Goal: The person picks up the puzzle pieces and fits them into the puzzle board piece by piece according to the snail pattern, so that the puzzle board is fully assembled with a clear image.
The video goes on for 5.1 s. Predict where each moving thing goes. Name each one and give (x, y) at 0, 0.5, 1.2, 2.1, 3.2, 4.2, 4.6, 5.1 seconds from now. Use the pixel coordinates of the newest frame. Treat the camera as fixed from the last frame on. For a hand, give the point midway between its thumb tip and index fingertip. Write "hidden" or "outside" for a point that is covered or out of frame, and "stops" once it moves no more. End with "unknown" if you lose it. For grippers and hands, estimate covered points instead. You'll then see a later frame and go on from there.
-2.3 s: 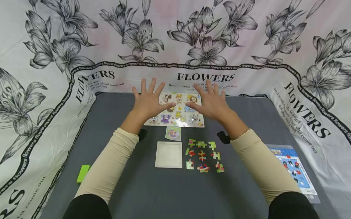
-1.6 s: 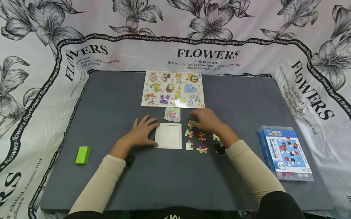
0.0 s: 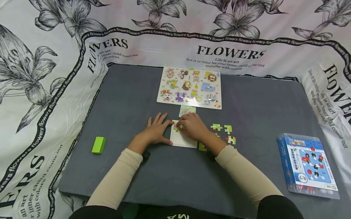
green edge puzzle piece: (216, 127) (216, 127) (216, 128) (210, 125) (184, 126) stops
right hand: (181, 128) (183, 126) (218, 130) (214, 127) (187, 129) (223, 128) (230, 130) (231, 129)

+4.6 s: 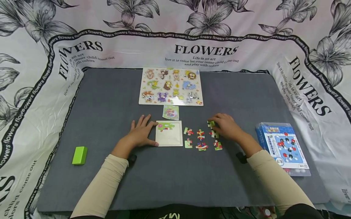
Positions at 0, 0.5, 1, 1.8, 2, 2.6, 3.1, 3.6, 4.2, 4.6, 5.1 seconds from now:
green corner puzzle piece: (211, 124) (211, 124) (200, 124) (178, 126) stops
green and red edge puzzle piece: (188, 131) (188, 131) (188, 131) hidden hidden hidden (187, 131) (188, 132) (180, 129) (163, 133) (161, 132)
right hand: (212, 125) (213, 124) (202, 124) (179, 127) (179, 128) (178, 127) (186, 129) (190, 132) (183, 130) (167, 133) (165, 134)

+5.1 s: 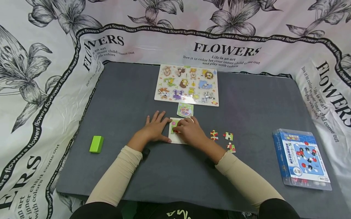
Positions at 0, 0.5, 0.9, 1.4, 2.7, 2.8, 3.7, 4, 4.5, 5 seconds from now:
red and yellow centre puzzle piece: (214, 135) (214, 135) (214, 135) (214, 135) (188, 132) (186, 132) (182, 131) stops
right hand: (178, 131) (179, 132) (194, 128) (215, 133) (191, 133) (189, 133) (185, 133) (193, 134) (218, 133) (232, 136)

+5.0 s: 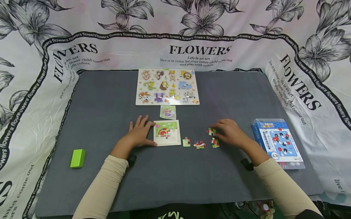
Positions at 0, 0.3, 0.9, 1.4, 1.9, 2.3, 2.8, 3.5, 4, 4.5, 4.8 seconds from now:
green and cream edge puzzle piece: (212, 131) (211, 132) (205, 131) (181, 133) (174, 132) stops
light green corner puzzle piece: (186, 142) (186, 142) (186, 142) (186, 142) (186, 142) (186, 142) (186, 142) (185, 143) (181, 142) (161, 140) (160, 140)
right hand: (215, 131) (215, 133) (209, 133) (185, 134) (176, 134) (176, 132) (181, 136) (189, 144) (184, 142) (166, 140) (163, 140)

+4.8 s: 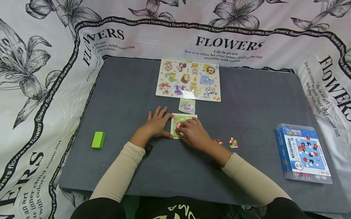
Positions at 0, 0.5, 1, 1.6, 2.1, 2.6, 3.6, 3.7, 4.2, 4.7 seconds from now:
red and white striped edge puzzle piece: (218, 142) (218, 142) (218, 143) (217, 144) (217, 143) (210, 138) (184, 134) stops
right hand: (180, 134) (179, 133) (187, 133) (216, 140) (218, 143) (211, 139) (185, 135) (185, 134) (214, 135) (235, 143)

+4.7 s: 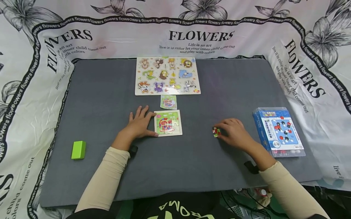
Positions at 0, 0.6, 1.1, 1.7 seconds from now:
green and red corner puzzle piece: (217, 132) (216, 132) (199, 131) (176, 129)
right hand: (218, 132) (216, 132) (200, 131) (178, 131)

